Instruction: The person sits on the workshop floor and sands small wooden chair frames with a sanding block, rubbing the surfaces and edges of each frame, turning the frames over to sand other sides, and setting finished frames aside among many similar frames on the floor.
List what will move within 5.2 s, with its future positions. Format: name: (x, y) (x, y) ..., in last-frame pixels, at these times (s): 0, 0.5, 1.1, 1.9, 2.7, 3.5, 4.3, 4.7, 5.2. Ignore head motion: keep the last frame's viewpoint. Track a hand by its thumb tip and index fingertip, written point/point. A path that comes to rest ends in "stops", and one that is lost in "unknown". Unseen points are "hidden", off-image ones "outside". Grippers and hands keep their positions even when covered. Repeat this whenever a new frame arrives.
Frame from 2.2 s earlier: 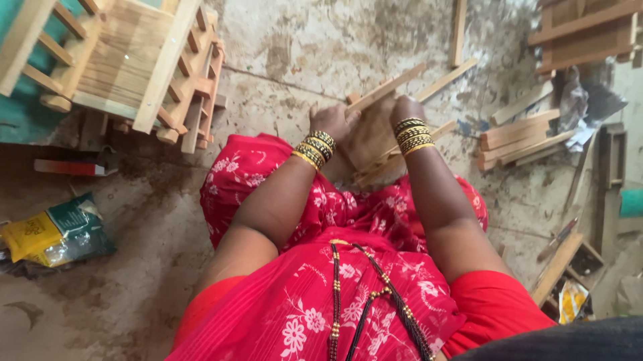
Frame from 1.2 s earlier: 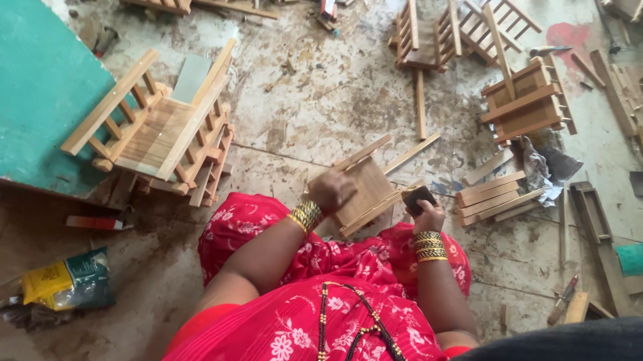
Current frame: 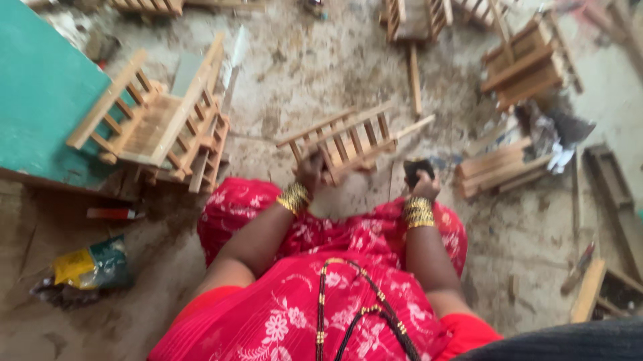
small wooden frame with slatted rails and long pole: (347, 148) (334, 141) (362, 161) (367, 157) (372, 160) (376, 162) (376, 161) (376, 164) (384, 170)
black sanding block: (418, 170) (411, 175) (363, 134) (343, 139) (364, 170) (368, 138) (382, 148) (393, 136) (416, 147)
left hand: (322, 146)/(329, 152) (294, 137)/(314, 147) (347, 164)/(347, 157) (352, 167)/(354, 151) (357, 151)/(357, 150) (359, 150)/(359, 151) (362, 161)/(360, 152) (366, 165)/(362, 154) (367, 173)/(363, 156)
right hand: (421, 167)/(431, 159) (413, 172)/(419, 162) (359, 135)/(358, 128) (349, 142)/(335, 136) (374, 170)/(360, 166) (369, 145)/(367, 131) (379, 161)/(375, 152) (397, 138)/(387, 140) (411, 148)/(408, 145)

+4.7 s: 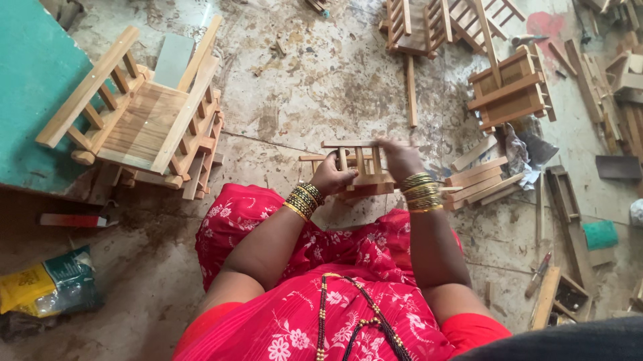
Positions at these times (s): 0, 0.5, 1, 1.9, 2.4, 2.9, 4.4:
small wooden frame with slatted rails and long pole: (364, 170) (372, 177) (376, 183) (370, 170) (367, 171) (363, 172) (368, 179)
black sanding block: (382, 144) (406, 158) (415, 182) (401, 180) (393, 173) (390, 181) (401, 189)
left hand: (355, 171)/(350, 159) (356, 180)/(350, 162) (362, 188)/(356, 165) (357, 176)/(352, 161) (358, 179)/(352, 160) (357, 181)/(351, 163) (361, 190)/(352, 170)
right hand: (387, 146)/(375, 148) (401, 158)/(398, 154) (413, 184)/(408, 182) (406, 184)/(401, 179) (406, 181)/(396, 172) (400, 186)/(393, 183) (408, 190)/(406, 184)

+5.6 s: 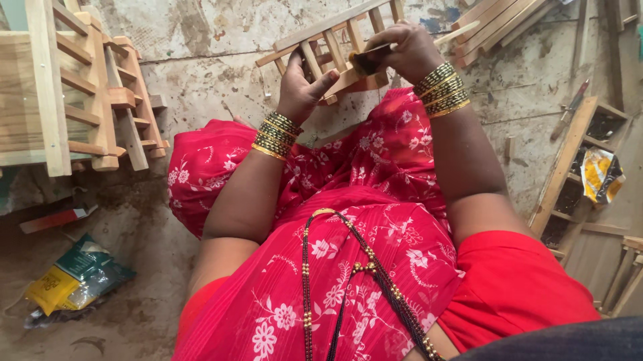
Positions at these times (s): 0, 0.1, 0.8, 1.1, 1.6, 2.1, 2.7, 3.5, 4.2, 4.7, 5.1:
small wooden frame with slatted rails and long pole: (340, 55) (339, 56) (350, 44) (351, 38) (343, 14) outside (330, 15) (313, 21) (329, 8) stops
black sanding block: (370, 60) (371, 58) (419, 21) (414, 26) (438, 35) (443, 15) (393, 37) (401, 34) outside (341, 95) outside
left hand: (337, 74)/(320, 44) (337, 75)/(321, 45) (332, 68)/(316, 39) (330, 60)/(316, 33) (327, 24)/(314, 4) (340, 5)/outside (316, 75)/(300, 55) (292, 52)/(285, 64) (308, 35)/(300, 44) (305, 33)/(299, 46) (296, 32)/(298, 41)
right hand: (377, 54)/(377, 43) (375, 54)/(376, 44) (425, 21)/(421, 11) (418, 24)/(417, 14) (439, 42)/(447, 26) (443, 23)/(452, 11) (396, 42)/(399, 31) (402, 36)/(404, 32) outside (340, 93)/(332, 95) outside

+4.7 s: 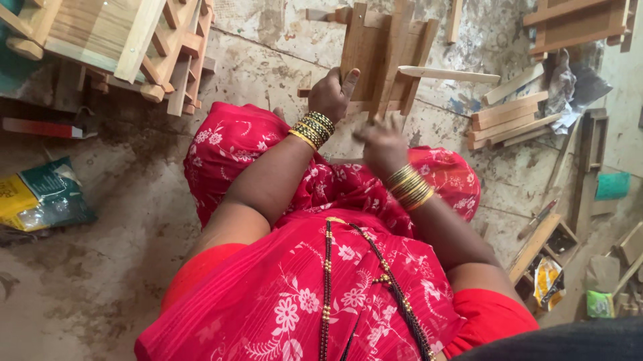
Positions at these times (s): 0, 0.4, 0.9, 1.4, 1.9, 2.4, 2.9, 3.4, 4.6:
small wooden frame with slatted rails and long pole: (385, 63) (382, 62) (384, 63) (376, 66) (367, 65) (360, 62) (338, 53) (332, 49) (328, 60)
black sanding block: (364, 135) (382, 37) (379, 80) (350, 144) (392, 83) (443, 96) (406, 82) (383, 71) (440, 90)
left hand: (357, 72)/(343, 81) (350, 68)/(345, 77) (345, 68)/(345, 77) (352, 77)/(337, 82) (344, 82)/(329, 79) (337, 73)/(321, 69) (318, 59)/(297, 54) (313, 55)/(292, 54) (303, 69)/(286, 66)
right hand: (364, 133)/(355, 132) (385, 31)/(387, 18) (387, 74)/(385, 66) (349, 140)/(343, 135) (402, 92)/(402, 75) (437, 103)/(449, 83) (399, 95)/(404, 70) (381, 85)/(379, 60) (438, 86)/(436, 76)

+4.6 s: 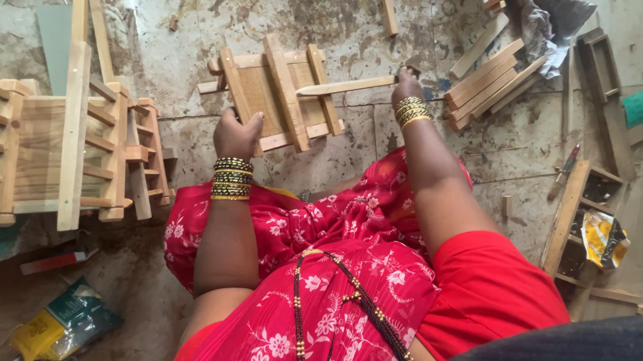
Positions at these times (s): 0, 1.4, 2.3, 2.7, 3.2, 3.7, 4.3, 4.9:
black sanding block: (409, 73) (404, 68) (351, 72) (391, 70) (325, 88) (396, 64) (425, 64) (402, 63)
right hand: (405, 71)/(400, 61) (396, 73)/(399, 56) (351, 89)/(341, 79) (388, 81)/(386, 56) (325, 99)/(316, 79) (394, 68)/(384, 64) (423, 67)/(423, 48) (399, 71)/(399, 53)

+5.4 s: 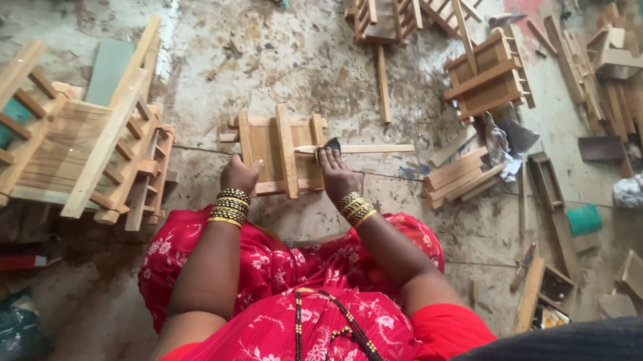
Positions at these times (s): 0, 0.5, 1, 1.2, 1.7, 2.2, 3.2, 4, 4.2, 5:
small wooden frame with slatted rails and long pole: (281, 153) (284, 153) (285, 156) (287, 153) (288, 151) (297, 151) (298, 134) (287, 134) (305, 152) (310, 160)
black sanding block: (329, 150) (396, 145) (360, 147) (395, 144) (349, 140) (391, 168) (388, 170) (371, 160) (381, 160) (355, 162)
left hand: (263, 160)/(245, 160) (263, 162)/(246, 162) (264, 167)/(248, 168) (265, 163)/(249, 162) (270, 160)/(252, 161) (283, 151)/(269, 158) (284, 163)/(282, 160) (272, 152)/(272, 134) (290, 169)/(293, 148) (308, 194)/(306, 187)
right hand: (330, 161)/(323, 143) (389, 148)/(385, 140) (362, 162)/(361, 146) (392, 142)/(391, 128) (351, 156)/(349, 141) (386, 167)/(385, 153) (386, 174)/(391, 164) (369, 162)/(371, 155) (380, 161)/(383, 154) (350, 170)/(357, 166)

